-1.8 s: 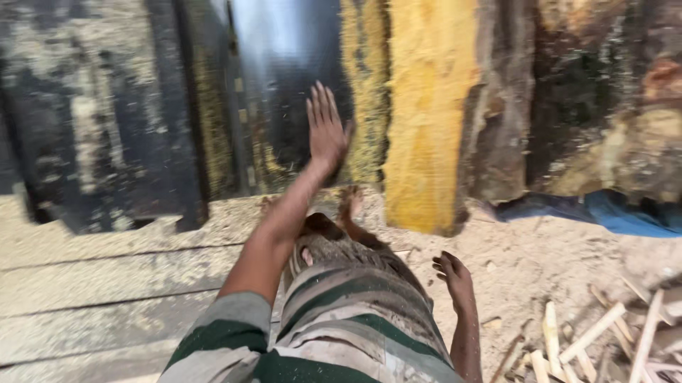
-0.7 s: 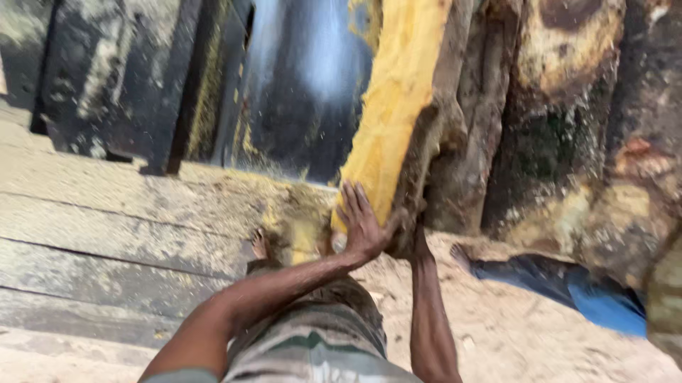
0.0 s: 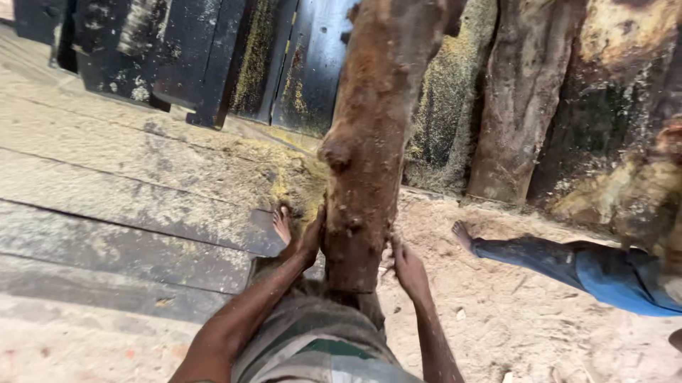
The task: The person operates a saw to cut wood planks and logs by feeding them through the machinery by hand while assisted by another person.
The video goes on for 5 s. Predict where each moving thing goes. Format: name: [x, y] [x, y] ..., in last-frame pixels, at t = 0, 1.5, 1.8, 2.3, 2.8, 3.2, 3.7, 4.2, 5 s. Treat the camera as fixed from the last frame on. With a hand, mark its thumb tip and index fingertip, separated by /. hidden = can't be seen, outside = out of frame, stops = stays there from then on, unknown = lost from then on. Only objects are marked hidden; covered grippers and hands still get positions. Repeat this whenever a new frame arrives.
knotty brown log with yellow sawn face: [375, 133] [325, 146] [315, 128] [307, 117] [297, 83] [302, 57] outside stops
left hand: [323, 211]/[332, 215] [275, 224]/[282, 216] [273, 214]/[262, 200] [265, 204]/[267, 197] [249, 163]/[264, 183] [257, 140]/[260, 163] [281, 103]/[256, 112] [261, 75]/[266, 91] [218, 45]/[245, 59]
right hand: [396, 241]/[397, 245] [359, 231]/[339, 224] [346, 219]/[337, 211] [339, 208]/[329, 199] [329, 167]/[329, 161] [316, 147]/[327, 143] [333, 73]/[334, 98] [337, 68]/[345, 72] [330, 61]/[338, 58]

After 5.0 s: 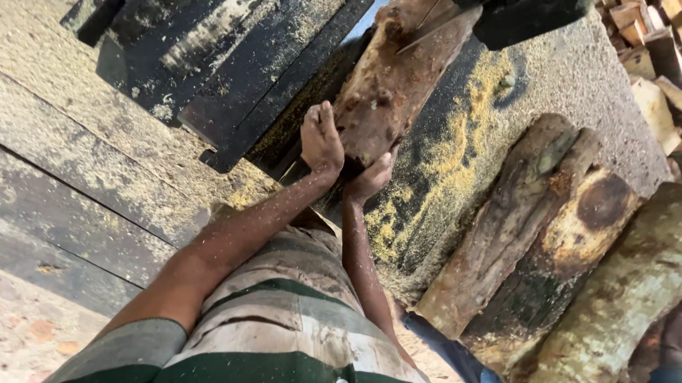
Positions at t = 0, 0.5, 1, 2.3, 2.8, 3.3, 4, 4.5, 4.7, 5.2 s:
knotty brown log with yellow sawn face: [400, 77] [404, 61] [431, 49] [431, 249] [348, 270] [309, 248] [322, 226] [334, 208] [330, 206] [302, 209]
left hand: [324, 103]/[329, 117] [339, 72]/[338, 68] [223, 246]/[226, 235] [310, 272]/[303, 267] [303, 330]/[302, 321] [232, 335]/[228, 309] [242, 325]/[232, 296] [249, 303]/[236, 280] [255, 290]/[238, 266] [235, 296]/[208, 259]
right hand: [388, 155]/[387, 148] [412, 110]/[415, 110] [500, 51]/[503, 76] [393, 308]/[418, 307] [334, 374]/[357, 372] [254, 322]/[285, 308] [267, 308]/[299, 294] [276, 291]/[304, 278] [282, 273]/[309, 261] [267, 263]/[296, 255]

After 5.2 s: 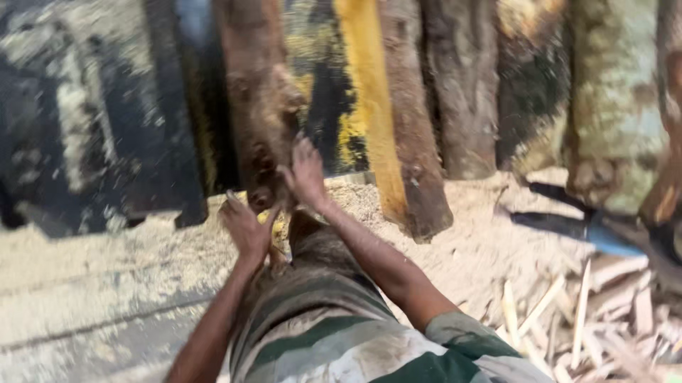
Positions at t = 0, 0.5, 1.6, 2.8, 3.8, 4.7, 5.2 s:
knotty brown log with yellow sawn face: [259, 96] [283, 61] hidden [290, 158] [233, 121] [227, 93] [208, 64]
left hand: [279, 206]/[236, 197] [277, 173]/[267, 140] [260, 302]/[259, 301] [254, 277]/[243, 282] [246, 218]/[210, 228] [285, 197]/[238, 158] [259, 121]/[214, 85]
right hand: [283, 165]/[301, 140] [302, 141]/[312, 119] [330, 38]/[352, 18] [287, 200]/[308, 177] [243, 114]/[276, 97] [258, 96]/[288, 68] [327, 231]/[324, 212]

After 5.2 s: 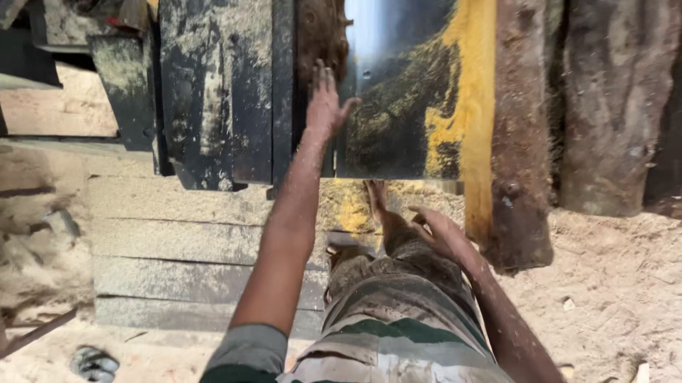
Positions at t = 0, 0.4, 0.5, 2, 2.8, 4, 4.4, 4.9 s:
knotty brown log with yellow sawn face: [322, 43] outside hidden hidden hidden hidden hidden hidden
thick split log half with bark and yellow face: [508, 133] [527, 121] [505, 113] [399, 186] [364, 150] [364, 90] [370, 58] [368, 31]
left hand: [360, 101]/[323, 63] [353, 165]/[327, 144] [365, 195]/[338, 180] [365, 265]/[378, 264] [333, 242]/[355, 240] [402, 200]/[348, 163] [403, 163]/[348, 131] [392, 104]/[338, 79]
right hand: [414, 221]/[412, 201] [553, 198]/[558, 182] [570, 195]/[582, 188] [428, 195]/[410, 196] [393, 167]/[376, 164] [509, 104]/[466, 101] [509, 108]/[468, 108] [453, 127]/[451, 130]

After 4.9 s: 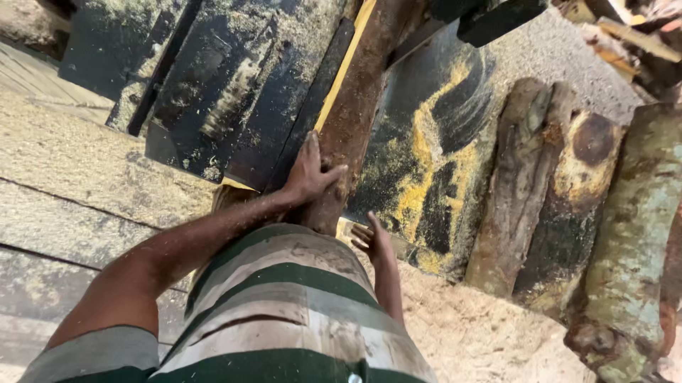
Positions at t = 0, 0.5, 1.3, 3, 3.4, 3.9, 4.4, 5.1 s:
thick split log half with bark and yellow face: [350, 106] [272, 162] [345, 134] [379, 36] [412, 66] stops
left hand: [344, 164]/[310, 127] [250, 232]/[235, 211] [284, 176]/[280, 164] [347, 8]/[336, 7] [297, 169]/[293, 146] [104, 308]/[94, 324] [279, 298]/[269, 283] [260, 349]/[251, 360]
right hand: [375, 206]/[370, 212] [246, 298]/[286, 238] [327, 193]/[334, 184] [394, 214]/[418, 203] [329, 205]/[358, 185] [418, 286]/[446, 310] [383, 353]/[375, 357] [382, 339]/[376, 346]

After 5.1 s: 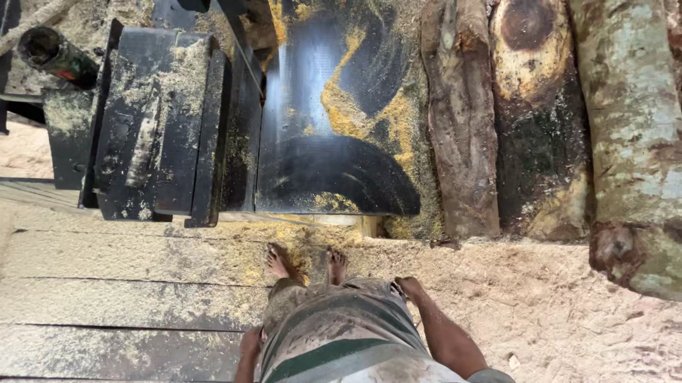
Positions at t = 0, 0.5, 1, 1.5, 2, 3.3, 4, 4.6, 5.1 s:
thick split log half with bark and yellow face: [267, 42] [267, 42] [267, 42] [384, 186] [357, 213] [346, 165] [335, 141] [347, 116] hidden
left hand: [269, 313]/[269, 325] [259, 305]/[255, 308] [265, 327]/[261, 325] [330, 256]/[335, 258] [349, 322]/[340, 307] [337, 251]/[316, 227] [316, 171]/[297, 165] [280, 321]/[278, 333] [291, 325]/[288, 325]
right hand: [387, 270]/[390, 280] [390, 261]/[388, 266] [396, 229]/[401, 224] [365, 216]/[393, 189] [363, 285]/[380, 259] [352, 218]/[360, 195] [342, 141]/[349, 131] [348, 101]/[347, 92] [345, 84]/[361, 70]

